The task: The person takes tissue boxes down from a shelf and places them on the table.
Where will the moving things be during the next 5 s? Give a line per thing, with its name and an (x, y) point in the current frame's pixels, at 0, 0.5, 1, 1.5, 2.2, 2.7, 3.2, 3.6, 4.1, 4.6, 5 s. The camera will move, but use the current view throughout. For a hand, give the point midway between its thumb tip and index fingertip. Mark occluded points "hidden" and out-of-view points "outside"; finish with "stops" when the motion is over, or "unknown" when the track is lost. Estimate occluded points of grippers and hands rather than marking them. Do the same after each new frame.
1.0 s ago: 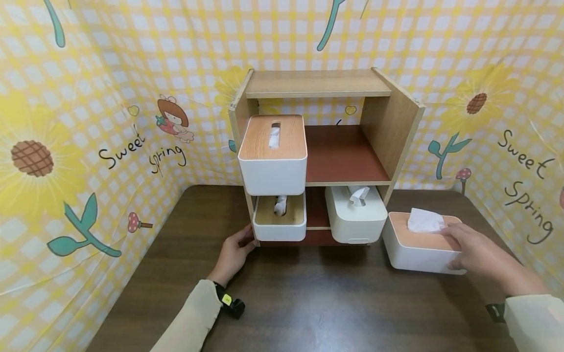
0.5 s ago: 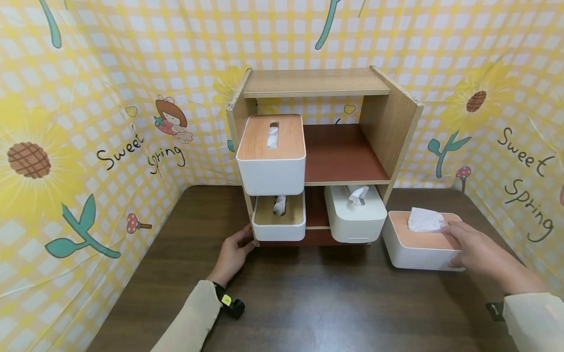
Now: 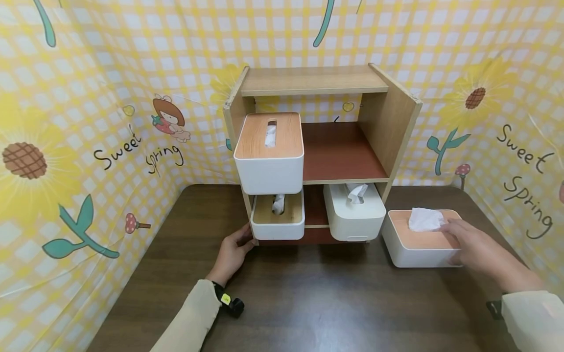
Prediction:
white tissue box with wooden lid: (425, 238) (426, 236) (426, 237) (427, 237) (427, 236) (426, 234) (424, 231) (423, 228) (422, 223) (421, 218) (420, 214)
right hand: (433, 244) (431, 244) (428, 243) (415, 245) (417, 246) (416, 243) (415, 239) (413, 237) (411, 231) (409, 225) (406, 222)

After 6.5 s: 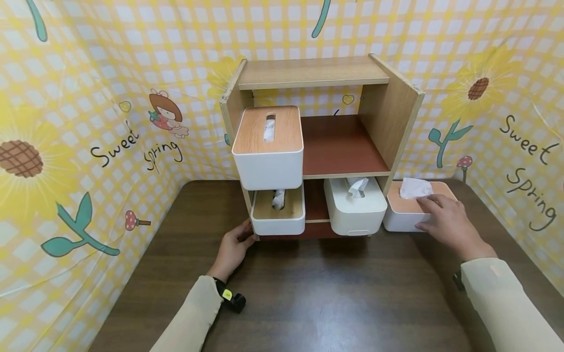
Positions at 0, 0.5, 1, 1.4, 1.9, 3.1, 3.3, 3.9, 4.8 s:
right hand: (405, 212) (406, 213) (409, 214) (410, 214) (408, 212) (398, 211) (396, 210) (386, 208) (371, 207)

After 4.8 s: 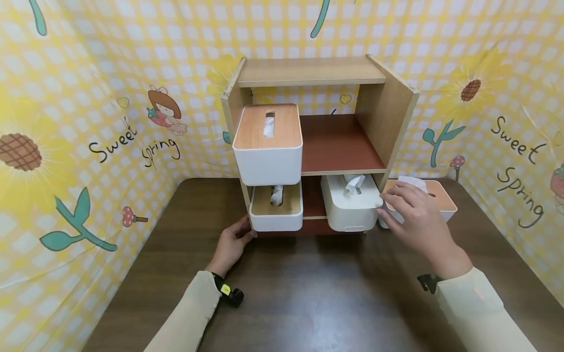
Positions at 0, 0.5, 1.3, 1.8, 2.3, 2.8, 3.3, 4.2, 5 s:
right hand: (367, 203) (360, 204) (350, 205) (341, 205) (336, 206) (333, 206) (326, 206) (322, 202) (328, 203)

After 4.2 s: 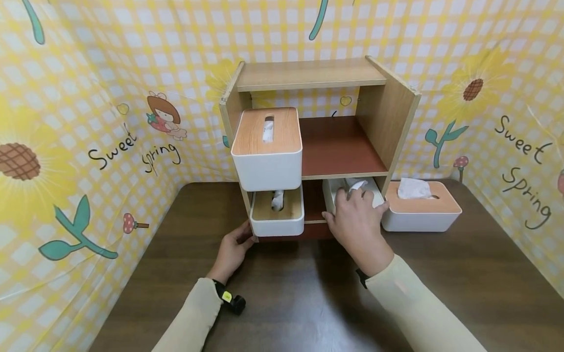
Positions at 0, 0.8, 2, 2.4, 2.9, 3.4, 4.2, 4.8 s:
right hand: (324, 205) (330, 207) (330, 207) (331, 207) (330, 210) (331, 211) (335, 214) (338, 218)

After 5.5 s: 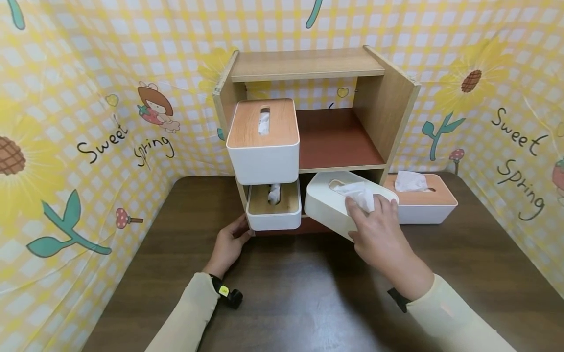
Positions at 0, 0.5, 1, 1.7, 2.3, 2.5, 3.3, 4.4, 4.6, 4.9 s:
all-white rounded tissue box: (351, 205) (353, 208) (356, 211) (368, 216) (390, 221) (393, 221) (405, 226) (414, 230) (416, 231) (419, 233)
right hand: (339, 215) (344, 219) (353, 226) (372, 229) (396, 233) (399, 233) (413, 235) (422, 240) (425, 242) (428, 243)

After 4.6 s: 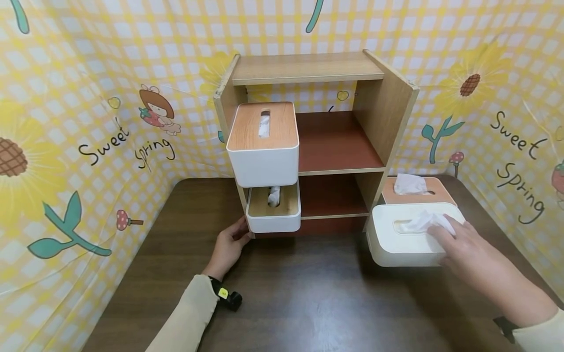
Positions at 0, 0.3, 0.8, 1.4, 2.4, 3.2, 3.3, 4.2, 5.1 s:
all-white rounded tissue box: (416, 234) (419, 235) (423, 238) (428, 241) (430, 245) (432, 249) (432, 249) (434, 254) (434, 257)
right hand: (425, 244) (427, 245) (432, 248) (436, 252) (440, 253) (443, 256) (444, 257) (445, 263) (445, 265)

